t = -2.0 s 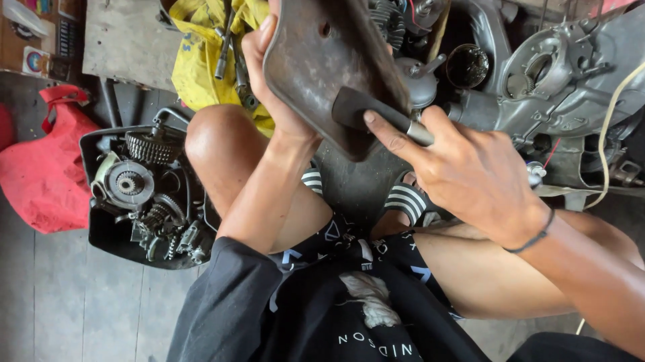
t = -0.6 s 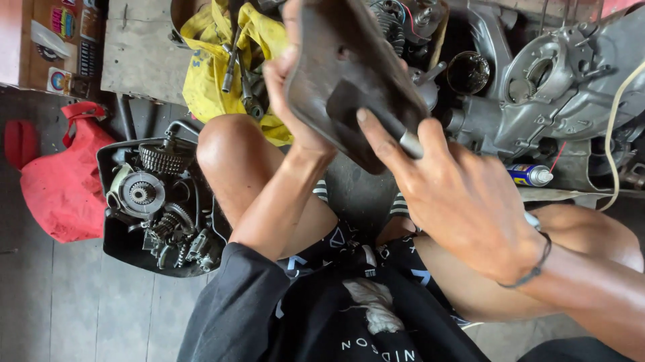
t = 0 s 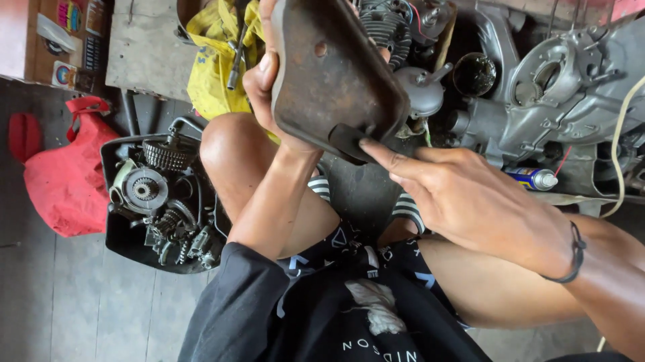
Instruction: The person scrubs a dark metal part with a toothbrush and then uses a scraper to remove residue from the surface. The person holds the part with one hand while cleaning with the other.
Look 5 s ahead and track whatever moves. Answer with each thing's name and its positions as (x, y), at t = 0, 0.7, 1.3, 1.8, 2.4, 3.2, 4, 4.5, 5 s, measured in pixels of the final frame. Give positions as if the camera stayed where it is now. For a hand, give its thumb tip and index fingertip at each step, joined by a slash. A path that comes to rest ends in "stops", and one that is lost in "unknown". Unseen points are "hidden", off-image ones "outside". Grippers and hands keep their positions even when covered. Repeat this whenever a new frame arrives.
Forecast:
dark rusty metal pan-shaped cover: (333, 75) (350, 84) (342, 76) (326, 77) (304, 70) (383, 96) (419, 107) (416, 101) (416, 99)
scraper with long silver handle: (423, 173) (410, 173) (429, 152) (425, 153) (453, 130) (499, 96) (585, 38) (572, 54) (571, 51)
left hand: (267, 66)/(293, 27) (280, 65)/(300, 82) (260, 63)/(293, 47) (267, 76)/(278, 6) (230, 76)/(254, 36) (304, 65)/(398, 25) (388, 92)/(438, 78) (400, 97)/(415, 46) (400, 92)/(411, 33)
right hand: (403, 183)/(362, 145) (397, 185)/(354, 146) (442, 164)/(383, 116) (435, 169)/(379, 119) (430, 143)/(408, 107) (439, 92)/(440, 78) (476, 50)/(486, 47) (476, 56)/(475, 63) (469, 44)/(469, 55)

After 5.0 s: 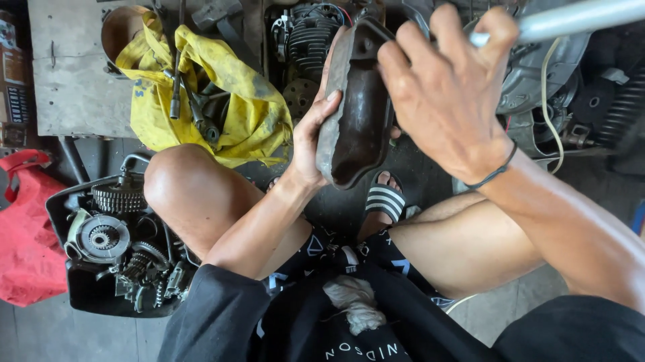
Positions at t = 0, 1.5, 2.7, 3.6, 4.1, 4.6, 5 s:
dark rusty metal pan-shaped cover: (357, 101) (354, 92) (347, 93) (347, 95) (347, 93) (343, 90) (350, 95)
scraper with long silver handle: (482, 39) (470, 29) (455, 54) (457, 45) (452, 56) (456, 65) (468, 35)
left hand: (339, 97)/(341, 40) (333, 88)/(352, 53) (326, 81)/(337, 38) (332, 83)/(346, 39) (324, 81)/(345, 50) (324, 80)/(336, 34) (329, 84)/(340, 33)
right hand: (393, 43)/(396, 54) (388, 35)/(386, 39) (377, 64)/(379, 78) (376, 57)/(373, 65) (368, 68)/(369, 82) (374, 73)/(377, 88) (378, 48)/(385, 57)

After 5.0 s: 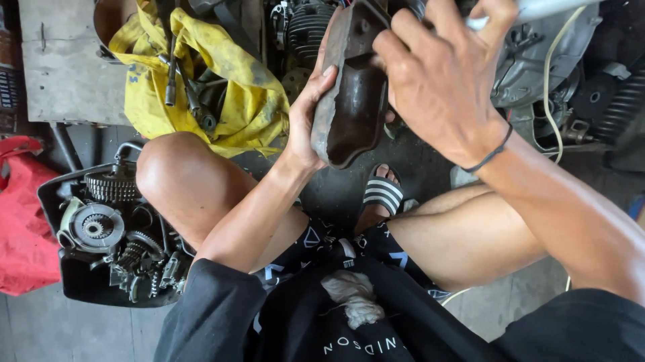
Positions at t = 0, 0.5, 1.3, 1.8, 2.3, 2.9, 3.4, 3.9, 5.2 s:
dark rusty metal pan-shaped cover: (353, 84) (346, 77) (346, 78) (349, 86) (344, 80) (310, 57) (305, 43) (300, 29) (348, 93)
scraper with long silver handle: (478, 22) (452, 78) (471, 56) (482, 4) (496, 19) (501, 23) hidden hidden (520, 97)
left hand: (332, 73)/(342, 18) (330, 67)/(340, 12) (332, 71)/(333, 4) (337, 83)/(343, 7) (339, 83)/outside (313, 56)/outside unknown
right hand: (383, 35)/(389, 44) (375, 88)/(369, 102) (387, 70)/(385, 83) (391, 39)/(407, 32) (383, 45)/(402, 48) (416, 30)/(442, 13) unknown

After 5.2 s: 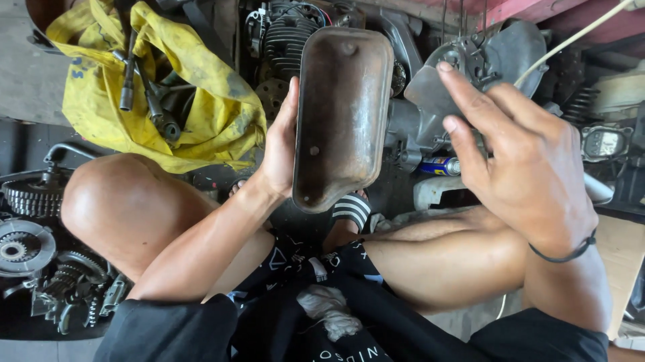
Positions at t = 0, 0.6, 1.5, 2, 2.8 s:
dark rusty metal pan-shaped cover: (343, 116) (354, 115) (370, 124) (358, 105) (360, 112)
scraper with long silver handle: (509, 141) (477, 165) (445, 147) (493, 129) (483, 127)
left hand: (293, 81)/(367, 88) (300, 92)/(356, 84) (333, 101)/(371, 85) (319, 77)/(371, 85) (352, 85)/(375, 55)
right hand: (456, 118)/(443, 69) (430, 163)/(410, 127) (416, 134)/(388, 88) (447, 103)/(445, 52) (436, 96)/(415, 60)

